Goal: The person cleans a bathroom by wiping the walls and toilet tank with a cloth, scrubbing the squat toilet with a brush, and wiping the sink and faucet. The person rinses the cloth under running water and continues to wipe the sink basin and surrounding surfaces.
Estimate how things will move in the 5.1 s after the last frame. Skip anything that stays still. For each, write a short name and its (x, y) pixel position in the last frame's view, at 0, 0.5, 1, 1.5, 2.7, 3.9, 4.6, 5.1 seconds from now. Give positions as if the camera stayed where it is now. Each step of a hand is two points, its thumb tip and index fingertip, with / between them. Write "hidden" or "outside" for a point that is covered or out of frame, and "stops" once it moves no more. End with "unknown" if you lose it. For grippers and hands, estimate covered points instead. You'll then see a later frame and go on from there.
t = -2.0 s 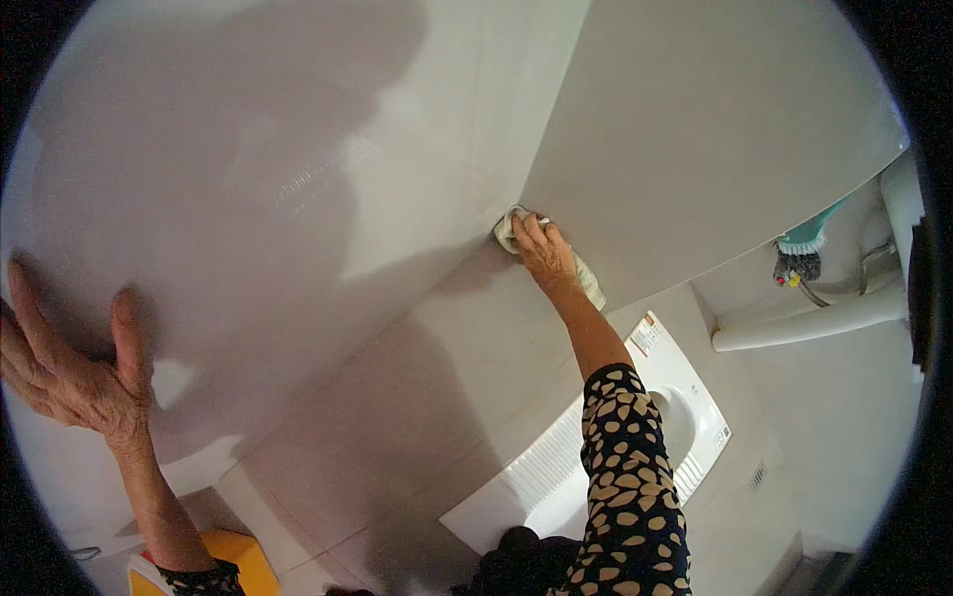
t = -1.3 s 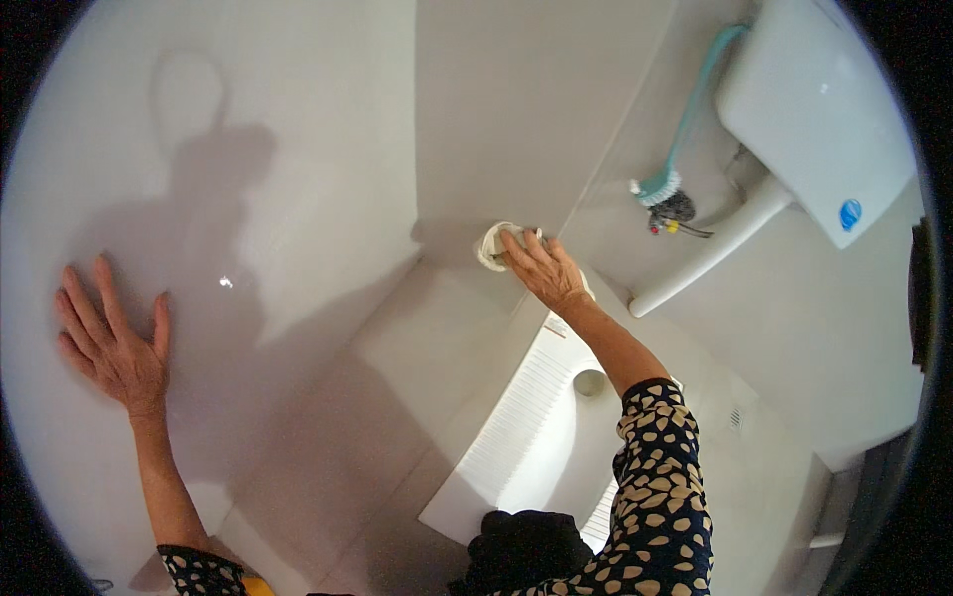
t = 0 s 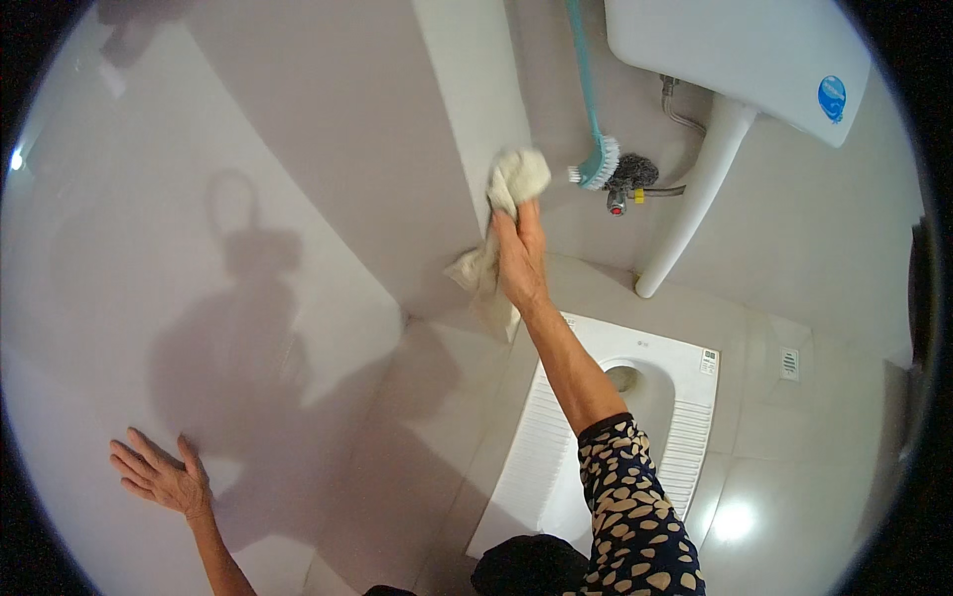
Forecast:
off-white cleaning cloth: (503, 201) (536, 170) (530, 285) (399, 2) outside (396, 268) (395, 104) (446, 109)
right hand: (500, 215)/(507, 179) (535, 158)/(531, 159) (533, 266)/(529, 262) (370, 10)/outside (346, 10)/outside (419, 276)/(402, 270) (419, 131)/(396, 125) (468, 121)/(421, 100)

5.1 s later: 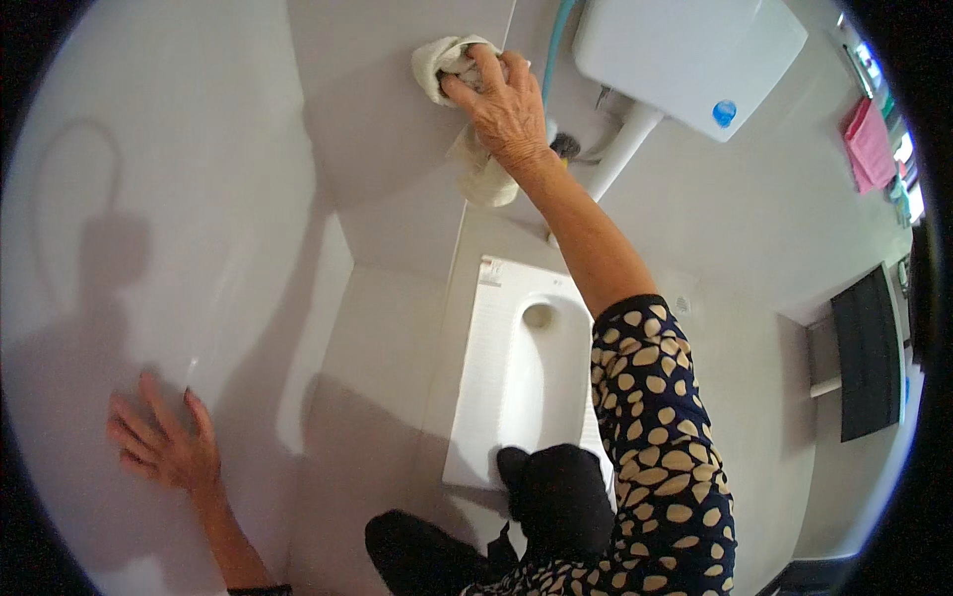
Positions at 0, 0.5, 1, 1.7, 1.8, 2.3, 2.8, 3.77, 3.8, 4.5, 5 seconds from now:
off-white cleaning cloth: (462, 89) (389, 178) (260, 357) (239, 475) (260, 464) (388, 432) (486, 545) (688, 535) outside (876, 383) (754, 313)
left hand: (179, 392)/(144, 377) (196, 389)/(146, 367) (219, 438)/(146, 396) (174, 391)/(125, 367) (188, 366)/(149, 345) (334, 379)/(328, 356) (502, 440)/(507, 421) (640, 311)/(643, 318) (645, 301)/(648, 308) (844, 147)/(726, 110) (760, 277)/(716, 264)
right hand: (473, 101)/(447, 80) (391, 177)/(389, 166) (247, 394)/(255, 369) (236, 482)/(236, 465) (260, 471)/(259, 451) (381, 444)/(379, 427) (470, 507)/(461, 499) (624, 588)/(590, 561) (637, 579)/(604, 548) (846, 259)/(816, 218) outside

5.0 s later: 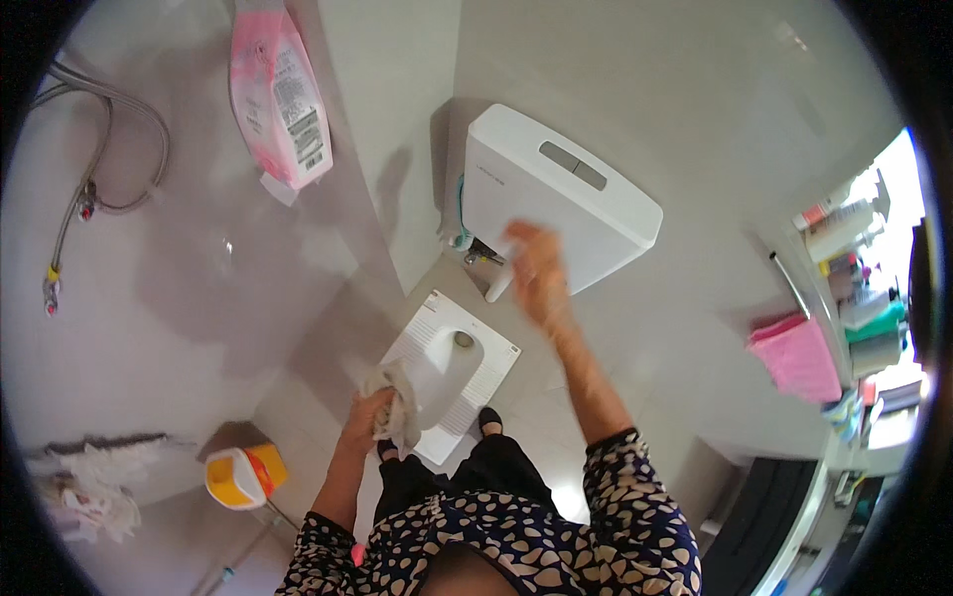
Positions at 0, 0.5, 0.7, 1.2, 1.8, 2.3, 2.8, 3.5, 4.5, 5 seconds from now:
off-white cleaning cloth: (392, 399) (428, 446) (447, 449) (436, 464) (462, 463) (469, 445) (463, 457) (461, 445) (450, 456) (463, 491)
teal toilet brush: (460, 213) (460, 213) (460, 213) (460, 213) (466, 215) (462, 202) (467, 209) (475, 221) (463, 217) (477, 347)
left hand: (394, 391)/(397, 380) (423, 441)/(423, 428) (439, 443)/(436, 430) (436, 461)/(428, 447) (457, 459)/(449, 455) (465, 443)/(460, 441) (457, 453)/(452, 450) (458, 438)/(449, 434) (445, 449)/(442, 446) (469, 488)/(442, 481)
right hand: (503, 262)/(498, 242) (559, 170)/(557, 158) (563, 171)/(561, 159) (573, 162)/(564, 151) (463, 190)/(464, 188) (460, 180)/(460, 174) (465, 179)/(468, 174) (472, 180)/(475, 176) (460, 212)/(458, 210) (483, 362)/(480, 350)

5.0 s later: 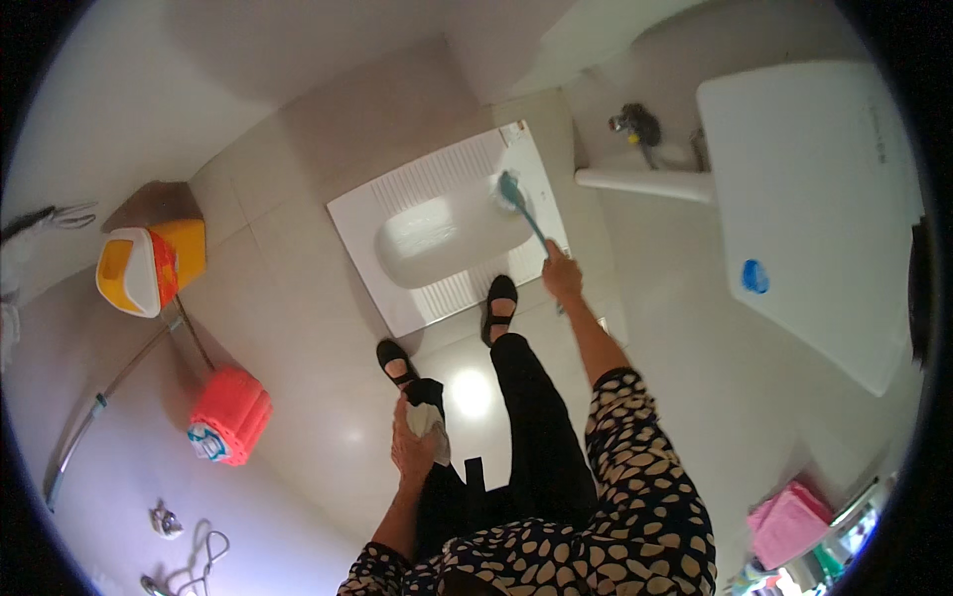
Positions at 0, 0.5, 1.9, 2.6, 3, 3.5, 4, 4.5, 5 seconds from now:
off-white cleaning cloth: (426, 428) (440, 403) (431, 410) (428, 420) (440, 428) (448, 399) (471, 387) (488, 384) (469, 389)
teal toilet brush: (533, 226) (496, 252) (481, 234) (486, 232) (480, 258) (517, 211) (527, 211) (529, 224) (507, 243)
left hand: (436, 427)/(404, 398) (451, 404)/(443, 385) (457, 431)/(462, 407) (454, 440)/(457, 428) (459, 440)/(469, 427) (463, 416)/(460, 388) (494, 400)/(485, 375) (509, 392)/(496, 369) (483, 397)/(469, 373)
right hand: (544, 261)/(547, 242) (497, 281)/(502, 269) (473, 260)/(479, 249) (472, 259)/(482, 248) (492, 304)/(493, 286) (521, 230)/(526, 230) (534, 231)/(541, 222) (535, 241)/(533, 237) (507, 278)/(514, 258)

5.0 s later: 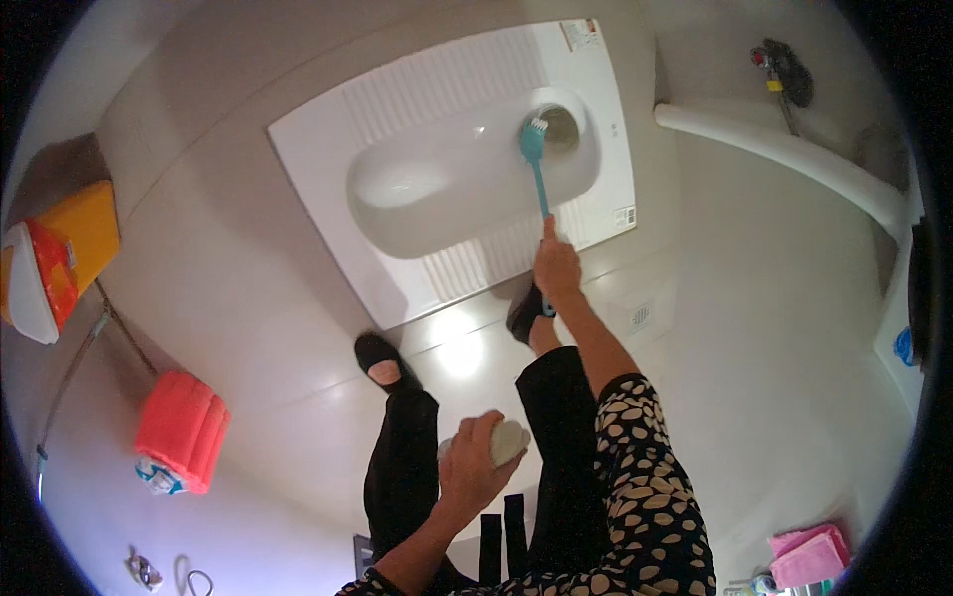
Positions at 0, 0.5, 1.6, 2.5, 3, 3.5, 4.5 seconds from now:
off-white cleaning cloth: (499, 443) (431, 448) (424, 461) (455, 427) (452, 434) (442, 438) (459, 435)
teal toilet brush: (541, 194) (433, 236) (445, 213) (483, 209) (533, 188) (434, 260) (556, 214)
left hand: (521, 453)/(499, 418) (443, 448)/(414, 423) (431, 456)/(407, 434) (480, 434)/(460, 409) (478, 444)/(460, 419) (466, 442)/(444, 420) (482, 439)/(462, 418)
right hand: (541, 247)/(550, 216) (469, 307)/(463, 273) (456, 272)/(467, 242) (488, 275)/(499, 246) (529, 235)/(540, 215) (473, 329)/(464, 295) (564, 260)/(571, 244)

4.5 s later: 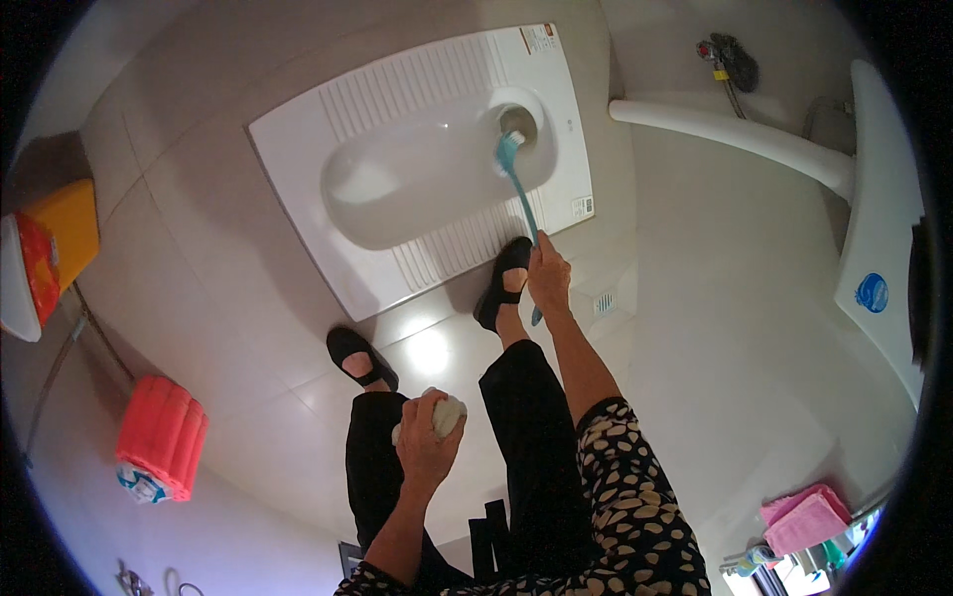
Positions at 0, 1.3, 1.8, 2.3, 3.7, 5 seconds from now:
off-white cleaning cloth: (438, 414) (436, 417) (441, 429) (430, 443) hidden hidden
teal toilet brush: (524, 206) (812, 19) (822, 31) (815, 33) (831, 43) (831, 43)
left hand: (460, 418)/(441, 396) (461, 421)/(453, 404) (467, 434)/(454, 415) (470, 440)/(454, 424) unknown

